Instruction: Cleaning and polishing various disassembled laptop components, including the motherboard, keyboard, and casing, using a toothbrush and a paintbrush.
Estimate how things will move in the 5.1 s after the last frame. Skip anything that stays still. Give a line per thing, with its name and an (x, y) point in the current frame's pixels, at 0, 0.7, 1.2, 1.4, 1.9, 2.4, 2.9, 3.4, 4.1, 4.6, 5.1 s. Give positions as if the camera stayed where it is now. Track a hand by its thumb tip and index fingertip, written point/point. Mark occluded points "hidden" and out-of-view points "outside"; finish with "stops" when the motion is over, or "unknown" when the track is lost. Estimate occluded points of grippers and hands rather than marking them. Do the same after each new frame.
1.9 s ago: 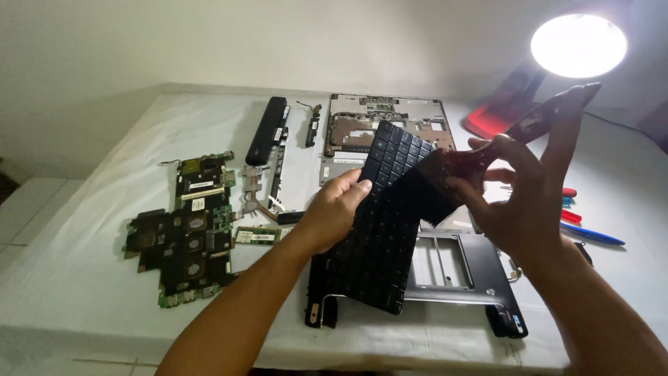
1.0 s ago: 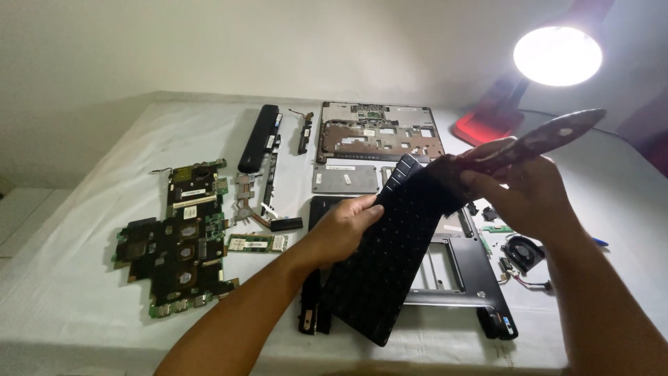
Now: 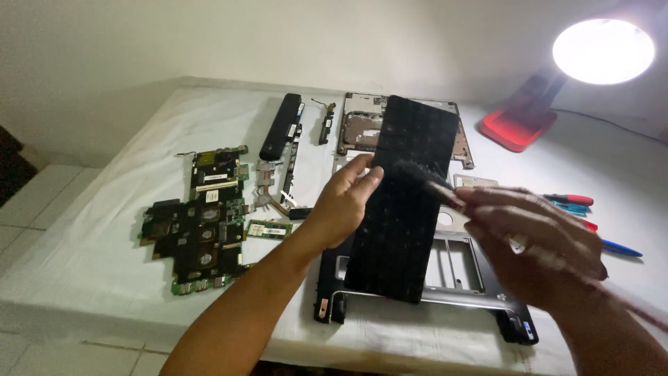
black laptop keyboard with silver back: (402, 198) (372, 155) (348, 159) (356, 163) (322, 145) (350, 182) (367, 214) (363, 208) (336, 180) (330, 184) (341, 196)
red-handled paintbrush: (506, 235) (511, 265) (574, 182) (600, 167) (504, 216) (477, 261) (528, 169) (485, 265) (372, 350) (464, 324) (500, 240)
left hand: (379, 169)/(380, 156) (345, 147)/(347, 136) (324, 153)/(334, 129) (335, 162)/(340, 136) (299, 145)/(303, 114) (340, 139)/(367, 167) (366, 164)/(426, 198) (360, 152)/(417, 183) (309, 134)/(379, 153) (289, 132)/(351, 129) (305, 134)/(383, 142)
right hand: (467, 225)/(474, 219) (482, 274)/(476, 264) (550, 190)/(610, 170) (563, 175)/(621, 154) (464, 221)/(483, 203) (431, 278)/(457, 252) (483, 177)/(518, 154) (446, 242)/(451, 250) outside/(364, 375) (417, 327)/(434, 308) (457, 248)/(470, 228)

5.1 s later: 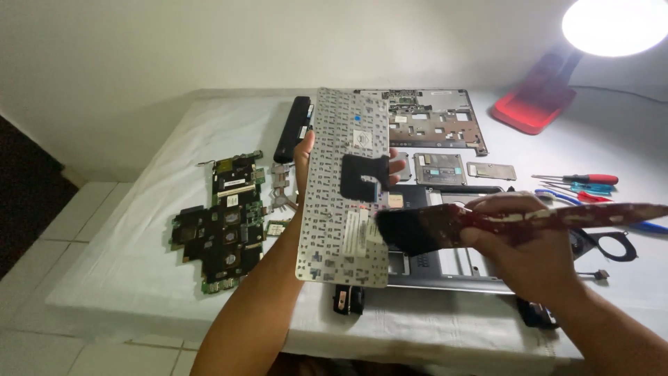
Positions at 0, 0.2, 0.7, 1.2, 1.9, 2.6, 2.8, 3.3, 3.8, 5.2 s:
black laptop keyboard with silver back: (348, 188) (364, 203) (376, 227) (347, 108) (407, 99) (409, 120) stops
red-handled paintbrush: (511, 221) (502, 206) (482, 240) (602, 141) (583, 150) (549, 159) (550, 155) (489, 172) (480, 183) (529, 249)
left hand: (311, 133)/(387, 133) (350, 144)/(354, 149) (359, 163)/(375, 162) (320, 83)/(320, 81) (420, 104)/(420, 106) (422, 133)/(420, 140) (423, 144)/(423, 152) (399, 252)/(383, 200) (398, 251)/(384, 202) (397, 251)/(384, 206)
right hand: (468, 232)/(480, 211) (465, 224)/(472, 198) (456, 229)/(454, 217) (546, 146)/(562, 132) (540, 149)/(558, 136) (518, 158)/(525, 145) (515, 165)/(522, 148) (477, 184)/(475, 172) (461, 195)/(463, 183) (515, 265)/(507, 251)

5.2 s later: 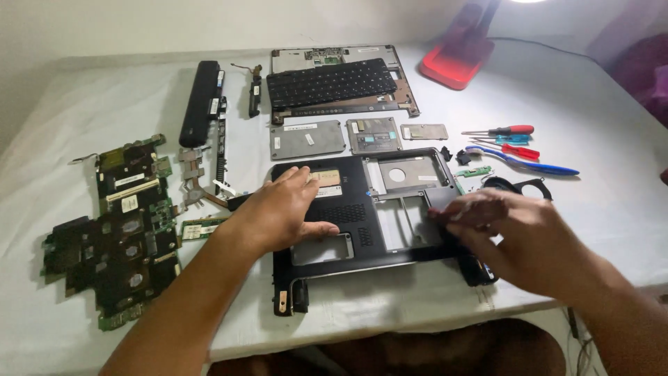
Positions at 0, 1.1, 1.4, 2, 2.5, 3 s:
red-handled paintbrush: (468, 214) (522, 288) (413, 292) (371, 310) (373, 164) (290, 203)
left hand: (337, 232)/(318, 183) (338, 232)/(319, 185) (344, 231)/(325, 184) (346, 231)/(320, 203) (291, 311)/(282, 304) (323, 342)/(320, 328)
right hand: (455, 232)/(447, 219) (492, 293)/(467, 276) (392, 301)/(380, 290) (332, 335)/(316, 327) (338, 199)/(338, 171) (282, 227)/(281, 208)

